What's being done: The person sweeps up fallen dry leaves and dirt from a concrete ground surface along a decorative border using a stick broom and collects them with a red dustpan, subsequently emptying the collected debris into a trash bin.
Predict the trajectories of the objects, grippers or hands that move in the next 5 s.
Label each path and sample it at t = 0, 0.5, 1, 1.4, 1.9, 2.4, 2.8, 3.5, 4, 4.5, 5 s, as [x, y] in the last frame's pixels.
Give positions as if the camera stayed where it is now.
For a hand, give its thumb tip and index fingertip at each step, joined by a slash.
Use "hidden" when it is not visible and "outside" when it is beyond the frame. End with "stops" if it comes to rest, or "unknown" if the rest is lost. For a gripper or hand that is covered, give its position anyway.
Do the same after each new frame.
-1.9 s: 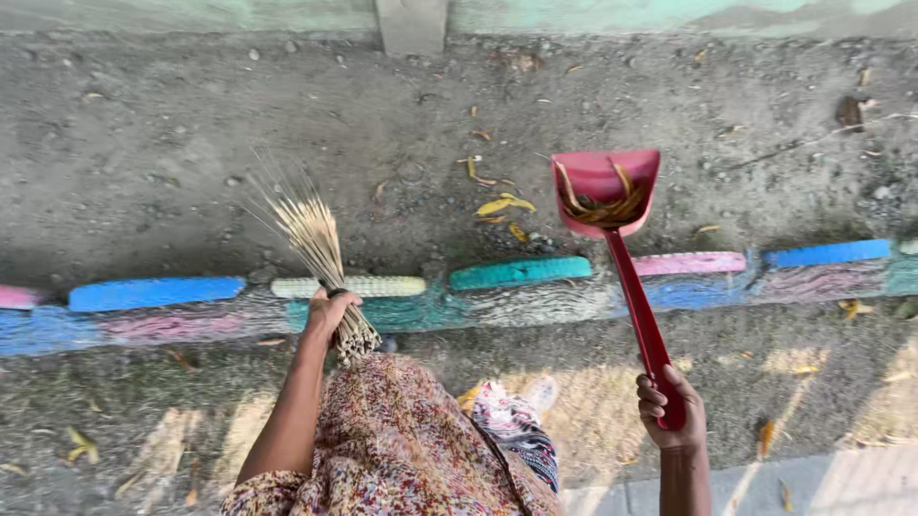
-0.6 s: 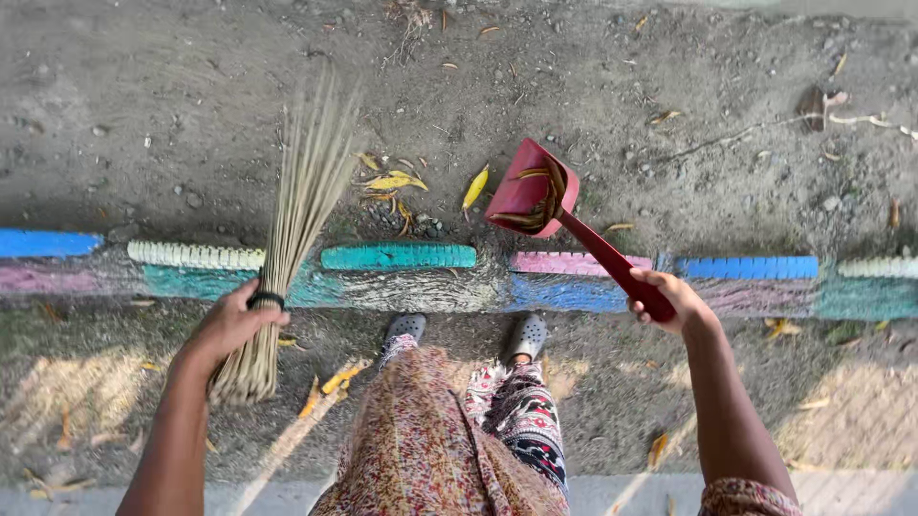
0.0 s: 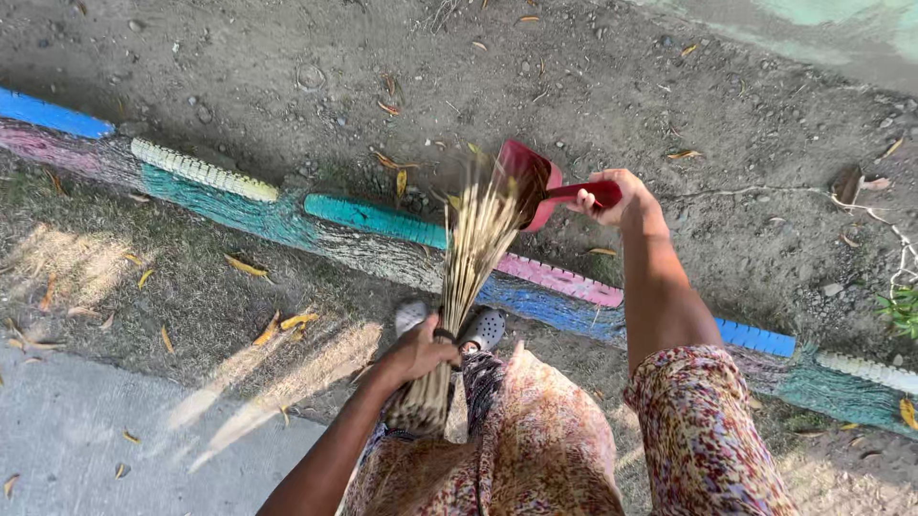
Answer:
stick broom: [462, 287] [347, 171] [436, 283] [445, 237] [441, 313] [561, 342] [431, 275] [483, 305] [570, 335] [537, 306] [494, 81]
red long-handled dustpan: [545, 193] [542, 206] [555, 208] [559, 216] [586, 221] [591, 227] [589, 229] [624, 229] [638, 225] [635, 231] [629, 233]
pile of dry leaves: [528, 191] [520, 198] [547, 185] [540, 208] [571, 221] [571, 224] [571, 227] [602, 226] [622, 219] [620, 226] [619, 219]
left hand: [453, 361]/[431, 316] [360, 242]/[340, 213] [389, 367]/[392, 311] [445, 287]/[435, 241] [461, 386]/[427, 340] [575, 411]/[543, 375] [471, 331]/[450, 311] [494, 370]/[466, 325] [554, 410]/[528, 363] [522, 369]/[503, 317] [530, 115]/[522, 112]
right hand: [592, 182]/[575, 195] [615, 210]/[594, 223] [605, 201]/[583, 219] [610, 197]/[601, 206] [623, 215]/[608, 227] [637, 214]/[627, 221] [664, 220]/[649, 231] [703, 207]/[674, 232] [706, 202]/[687, 215] [713, 215]/[688, 226] [719, 251]/[679, 256]

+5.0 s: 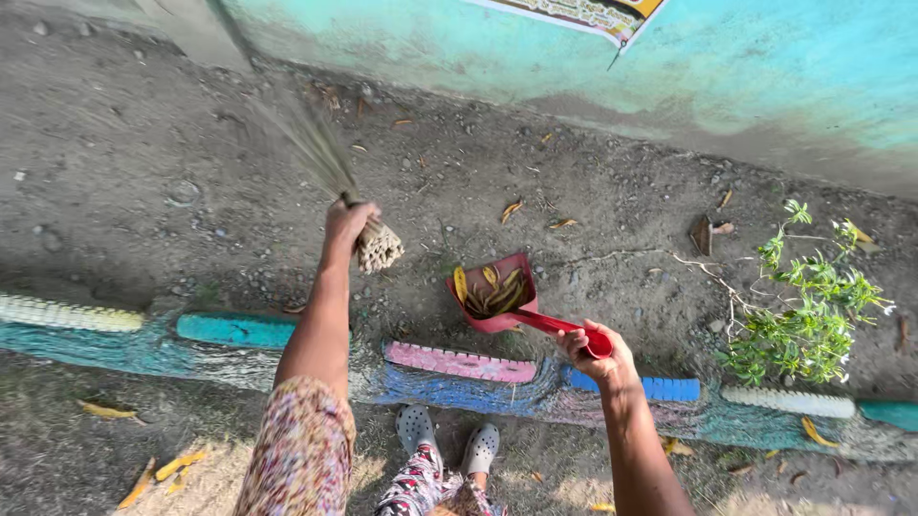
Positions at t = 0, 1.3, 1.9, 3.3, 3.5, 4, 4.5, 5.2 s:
stick broom: [337, 179] [496, 279] [485, 298] [558, 278] [515, 320] [581, 327] [598, 420] [813, 508]
red long-handled dustpan: [506, 305] [539, 302] [559, 314] [622, 338] [633, 352] [698, 348] [706, 349] [733, 346]
pile of dry leaves: [495, 292] [529, 298] [552, 303] [604, 325] [619, 342] [687, 350] [693, 352] [712, 357]
left hand: [379, 208]/[374, 205] [446, 344]/[458, 290] [419, 348]/[438, 304] [522, 323]/[521, 308] [477, 383]/[484, 343] [563, 405]/[552, 380] [601, 510]/[580, 453] outside
right hand: [588, 313]/[556, 322] [572, 310]/[562, 313] [577, 318]/[565, 318] [728, 443]/[699, 438] [758, 453]/[730, 449] [817, 403]/[789, 406] [788, 324]/[766, 334] [782, 324]/[761, 333]

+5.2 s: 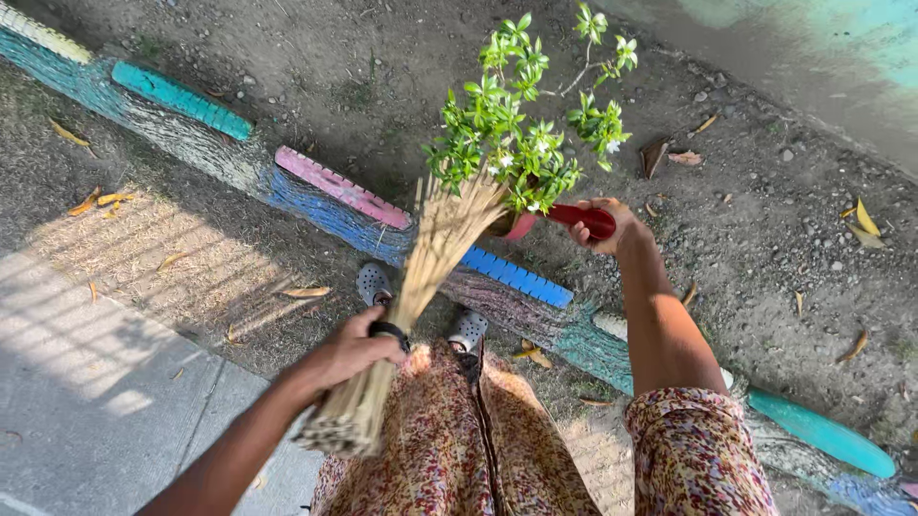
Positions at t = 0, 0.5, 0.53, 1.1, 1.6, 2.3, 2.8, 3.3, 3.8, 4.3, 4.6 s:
stick broom: [413, 297] [452, 271] [465, 278] [411, 271] [456, 324] [649, 343] [679, 275] [783, 357] [794, 244] [666, 326] [675, 301]
red long-handled dustpan: [531, 215] [547, 221] [550, 221] [542, 222] [567, 265] [782, 355] [839, 340] [870, 302] [877, 287] [886, 291] [888, 296]
pile of dry leaves: [509, 221] [523, 230] [525, 231] [519, 224] [621, 265] [787, 332] [827, 327] [875, 287] [867, 274] [874, 281] [874, 280]
left hand: [405, 355]/[400, 314] [464, 313]/[452, 301] [475, 325]/[460, 306] [425, 337]/[405, 306] [407, 396]/[415, 336] [622, 435]/[606, 393] [665, 339]/[653, 312] [743, 419]/[735, 361] [774, 289]/[764, 259] [684, 403]/[656, 371] [686, 365]/[660, 329]
right hand: [585, 205]/[567, 212] [607, 221]/[594, 234] [608, 221]/[594, 233] [589, 226]/[576, 236] [608, 366]/[590, 364] outside/[736, 497] [853, 437]/[841, 433] outside/[894, 316] outside/[909, 318] outside outside

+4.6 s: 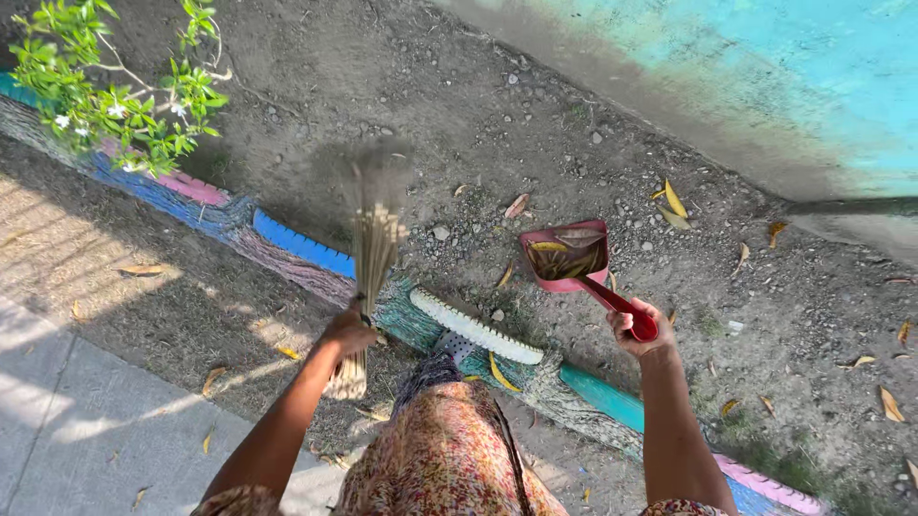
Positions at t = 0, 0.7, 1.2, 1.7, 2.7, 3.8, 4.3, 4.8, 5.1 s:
stick broom: [369, 272] [511, 355] [520, 447] [583, 500] [676, 334] [682, 394] [663, 441] outside outside
red long-handled dustpan: [575, 272] [602, 327] [627, 361] [642, 372] [711, 381] [726, 389] [740, 418] [779, 479] outside
pile of dry leaves: [565, 257] [586, 319] [610, 362] [627, 366] [709, 366] [735, 376] [735, 404] [786, 466] outside
left hand: [365, 333]/[358, 299] [474, 409]/[475, 361] [538, 507]/[519, 472] outside/[554, 506] [629, 380]/[639, 330] [629, 442]/[632, 381] [650, 486]/[634, 446] outside outside
right hand: [633, 298]/[602, 300] [674, 349]/[645, 352] [682, 372]/[660, 375] [700, 389]/[674, 389] [736, 458]/[714, 447] [735, 435]/[718, 433] [760, 472]/[744, 466] outside outside

